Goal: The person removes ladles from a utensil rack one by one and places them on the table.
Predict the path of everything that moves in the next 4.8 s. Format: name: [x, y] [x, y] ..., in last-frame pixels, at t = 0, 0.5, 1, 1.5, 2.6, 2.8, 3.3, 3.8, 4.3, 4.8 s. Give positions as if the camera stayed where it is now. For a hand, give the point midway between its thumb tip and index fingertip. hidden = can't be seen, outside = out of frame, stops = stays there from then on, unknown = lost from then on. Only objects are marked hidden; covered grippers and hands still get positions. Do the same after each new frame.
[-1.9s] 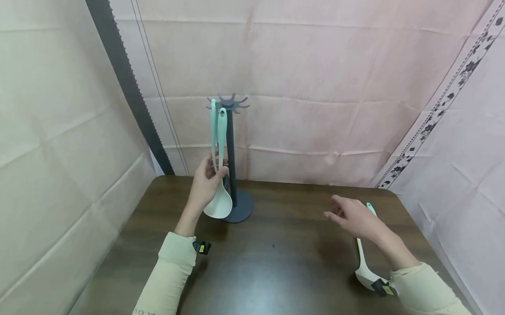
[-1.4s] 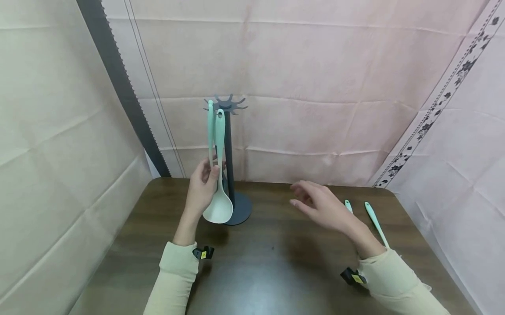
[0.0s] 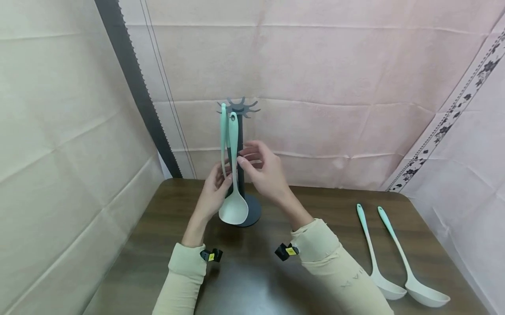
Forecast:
right hand: [240, 151] [230, 162] [234, 163] [236, 165] [239, 166] [238, 166] [237, 168] stops

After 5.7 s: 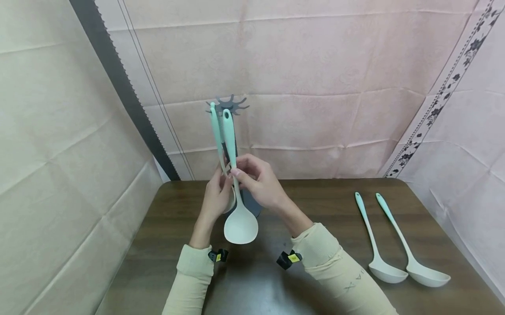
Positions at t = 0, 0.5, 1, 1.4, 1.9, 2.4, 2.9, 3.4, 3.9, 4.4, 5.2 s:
white ladle with mint handle: [235, 175] [244, 177] [262, 176] [270, 178] [274, 182] [293, 183] [305, 186] [314, 189] [325, 202] [331, 216] [336, 226]
right hand: [230, 168] [239, 168] [259, 168] [267, 170] [272, 173] [291, 172] [302, 174] [312, 174] [322, 187] [326, 199] [331, 209]

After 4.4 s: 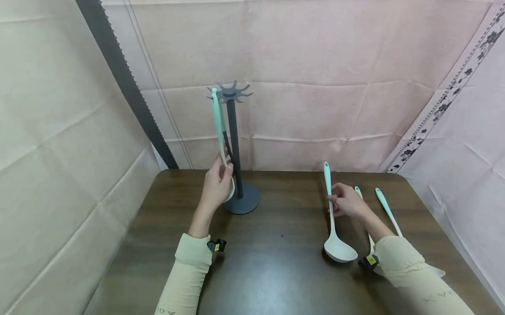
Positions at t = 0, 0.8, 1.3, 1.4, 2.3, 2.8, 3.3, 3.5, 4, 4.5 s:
white ladle with mint handle: [331, 210] [333, 220] [333, 223] stops
right hand: [326, 193] [331, 203] [333, 206] [333, 207] [331, 210] [332, 209] [329, 201] [325, 199] [312, 188] [288, 172]

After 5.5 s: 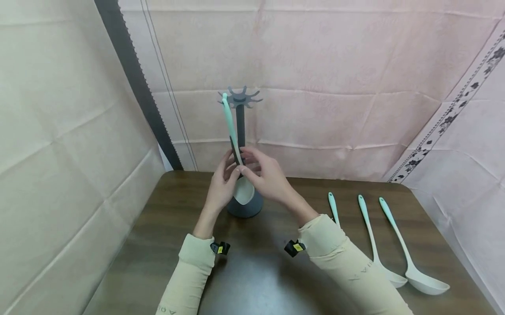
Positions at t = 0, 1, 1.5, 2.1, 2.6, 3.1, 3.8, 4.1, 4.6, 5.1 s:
white ladle with mint handle: [237, 151] [235, 160] [235, 162] [232, 162] [233, 163] [238, 169] [249, 180] [258, 180] [271, 182] [286, 185]
black utensil with mint handle: [232, 142] [230, 131] [229, 126] [232, 141] [233, 141] [226, 104] [232, 140] stops
right hand: [238, 158] [232, 164] [232, 165] [229, 164] [230, 164] [235, 173] [244, 183] [253, 182] [267, 182] [282, 183]

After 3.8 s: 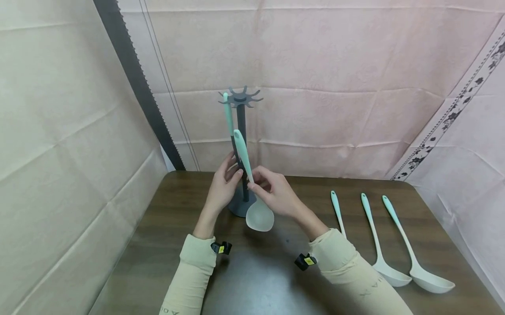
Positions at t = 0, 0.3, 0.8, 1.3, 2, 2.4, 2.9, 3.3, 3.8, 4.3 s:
white ladle with mint handle: [251, 179] [259, 179] [273, 181] [288, 184] [302, 194] [308, 202] [314, 213] [315, 219] [315, 225] [316, 230]
right hand: [246, 182] [255, 182] [269, 182] [284, 182] [299, 190] [305, 197] [310, 204] [312, 209] [312, 214] [312, 219]

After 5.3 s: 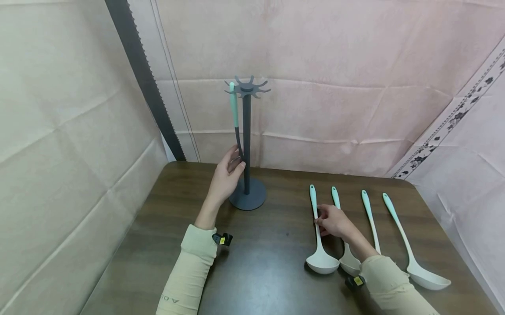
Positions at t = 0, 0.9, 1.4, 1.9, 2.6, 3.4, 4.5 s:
black utensil with mint handle: hidden [237, 132] [236, 133] [236, 134] [236, 134] [226, 144] [229, 141]
right hand: [314, 215] [315, 216] [315, 212] [310, 197] [287, 189] [281, 193] [281, 195]

